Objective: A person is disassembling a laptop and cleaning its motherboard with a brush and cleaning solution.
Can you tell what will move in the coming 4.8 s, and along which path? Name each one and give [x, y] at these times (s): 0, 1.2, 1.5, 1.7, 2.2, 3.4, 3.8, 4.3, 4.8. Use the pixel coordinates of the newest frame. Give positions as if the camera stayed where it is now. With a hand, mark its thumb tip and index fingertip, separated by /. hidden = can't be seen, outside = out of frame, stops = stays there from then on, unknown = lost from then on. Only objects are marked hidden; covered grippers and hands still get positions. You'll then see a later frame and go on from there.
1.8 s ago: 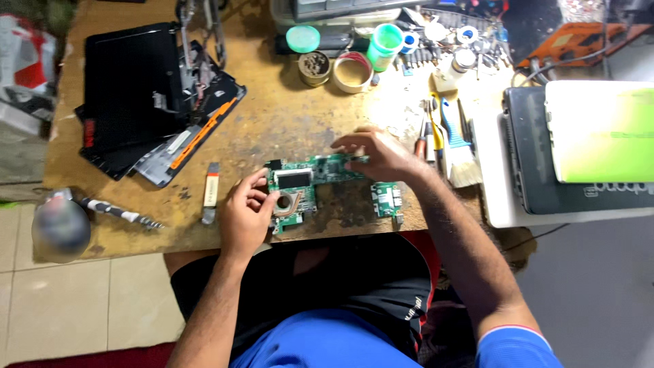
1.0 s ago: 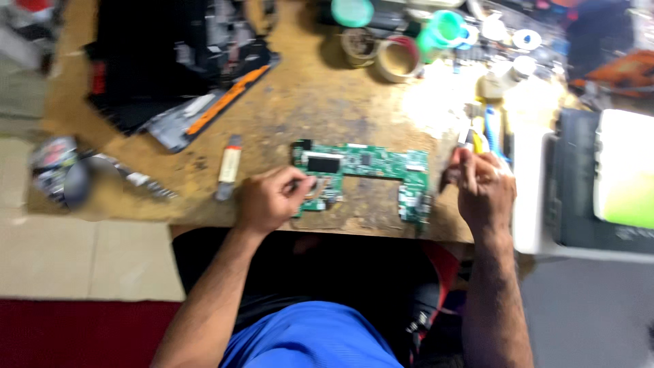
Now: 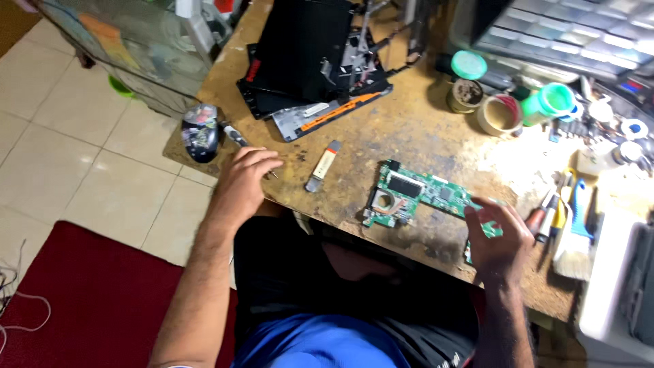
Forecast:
black and silver precision screwdriver: [243, 145] [463, 202] [451, 195] [443, 185] [434, 183] [408, 182] [413, 186] [414, 188] [418, 188]
left hand: [247, 179]/[279, 161] [407, 201]/[400, 176] [394, 194]/[401, 182] [390, 195]/[405, 183] [383, 197]/[402, 184] [390, 200]/[399, 178] stops
right hand: [472, 205]/[474, 197] [473, 203]/[480, 188] [456, 190]/[458, 179] [434, 188]/[442, 178] [429, 186]/[435, 176] [416, 192]/[414, 182] [414, 184]/[414, 175] [419, 191]/[414, 181] [422, 190]/[414, 178]

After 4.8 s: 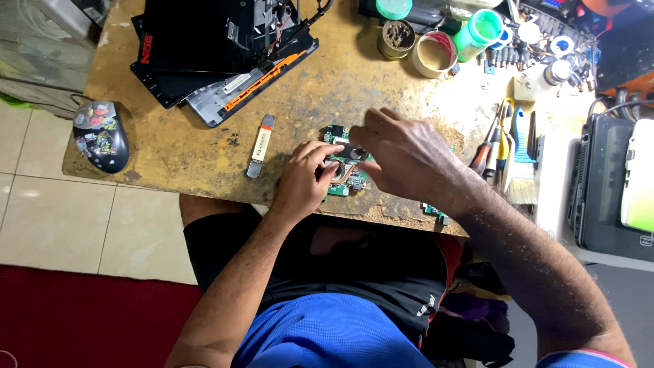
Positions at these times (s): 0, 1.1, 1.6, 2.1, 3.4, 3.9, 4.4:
black and silver precision screwdriver: [359, 153] [357, 153] [365, 153] [371, 152] [352, 152] [353, 154] [375, 153]
right hand: [365, 153]/[355, 143] [360, 156]/[349, 142] [365, 158]/[356, 146] [367, 154]/[364, 150] [367, 156]/[348, 145] [355, 164]/[351, 147] [373, 158]/[371, 151]

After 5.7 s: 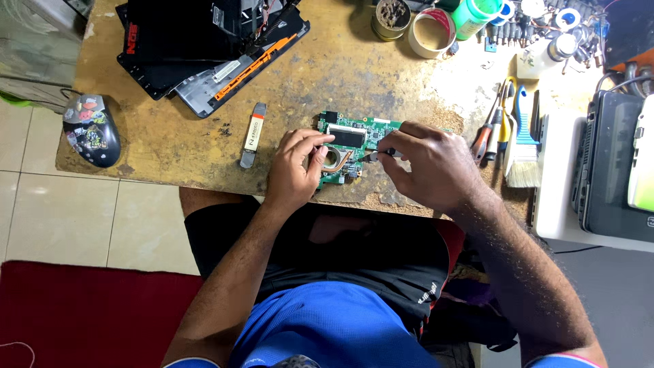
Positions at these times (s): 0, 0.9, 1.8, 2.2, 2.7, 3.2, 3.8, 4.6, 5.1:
black and silver precision screwdriver: [386, 153] [375, 142] [375, 150] [374, 150] [396, 140] [409, 92] stops
metal heatsink with copper pipe: [334, 160] [334, 160] [334, 160] [334, 160] [332, 164] [283, 105] [279, 108] stops
white toothbrush: hidden hidden hidden hidden hidden hidden [514, 123] [356, 179] [364, 182]
left hand: [323, 146]/[333, 139] [304, 138]/[319, 129] [336, 175]/[342, 146] [337, 173]/[342, 146] [331, 161]/[339, 147] [278, 101]/[283, 87] [308, 124]/[311, 116] [322, 144]/[327, 133] [325, 144]/[328, 138]
right hand: [383, 154]/[384, 154] [380, 154]/[361, 147] [373, 157]/[366, 141] [372, 156]/[366, 145] [396, 148]/[392, 136] [415, 99]/[421, 90] [507, 132]/[509, 132] [376, 189]/[360, 178] [379, 195]/[371, 189]

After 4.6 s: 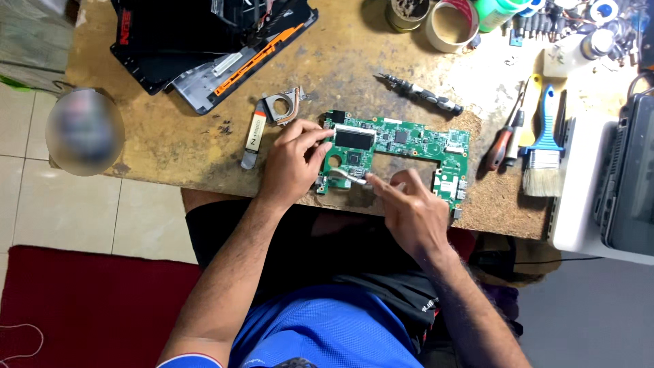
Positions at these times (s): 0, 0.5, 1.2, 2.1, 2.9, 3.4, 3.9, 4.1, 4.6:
white toothbrush: [363, 182] [371, 185] [369, 185] [352, 195] [388, 169] [407, 147] [373, 131] [397, 139] [409, 151]
right hand: [383, 193]/[367, 181] [386, 199]/[378, 193] [390, 191]/[378, 190] [376, 195]/[366, 194] [411, 176]/[400, 178] [423, 161]/[414, 156] [391, 148]/[380, 142] [417, 154]/[405, 144] [435, 158]/[425, 154]

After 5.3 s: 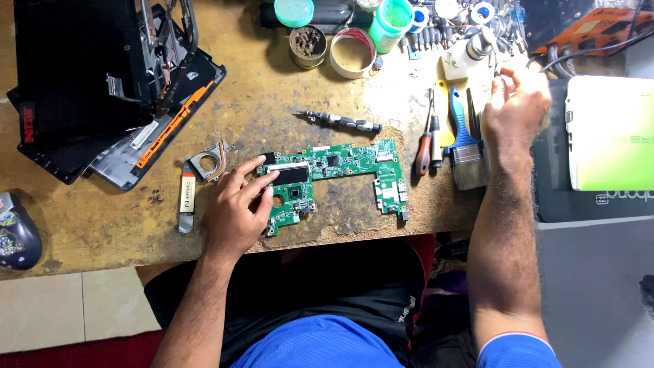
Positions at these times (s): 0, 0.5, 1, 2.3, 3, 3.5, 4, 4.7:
white toothbrush: [501, 70] [485, 41] [457, 52] [381, 56] [381, 68] [418, 9] [433, 75] [417, 91]
round silver bottle cap: [482, 43] [480, 46] [483, 49] [417, 57] [421, 48] [424, 42] stops
small square solvent bottle: [461, 61] [461, 61] [460, 72] [403, 81] [399, 84] [398, 76] stops
right hand: [498, 82]/[503, 72] [475, 47]/[497, 23] [464, 61]/[480, 45] [397, 71]/[399, 55] [414, 70]/[412, 66] [428, 39]/[424, 16] [441, 84]/[441, 86] [428, 99]/[427, 99]

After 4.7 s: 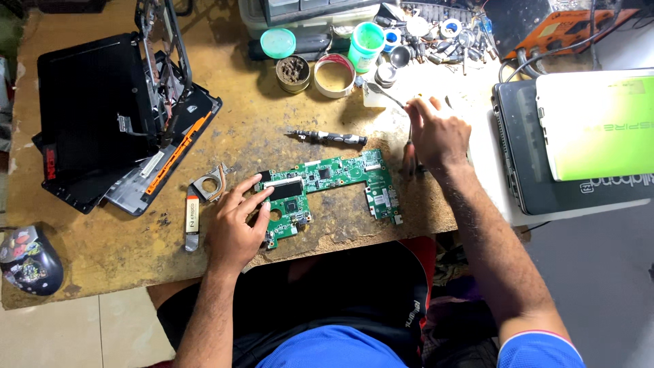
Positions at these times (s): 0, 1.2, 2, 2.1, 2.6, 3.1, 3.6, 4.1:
white toothbrush: [396, 102] [369, 192] [361, 188] [383, 179] [395, 167] [385, 183] [384, 184] [407, 182]
right hand: [407, 109]/[407, 109] [389, 197]/[387, 203] [375, 199]/[372, 200] [392, 192]/[388, 197] [401, 179]/[400, 188] [395, 195]/[394, 200] [399, 196]/[398, 201] [418, 194]/[419, 198]

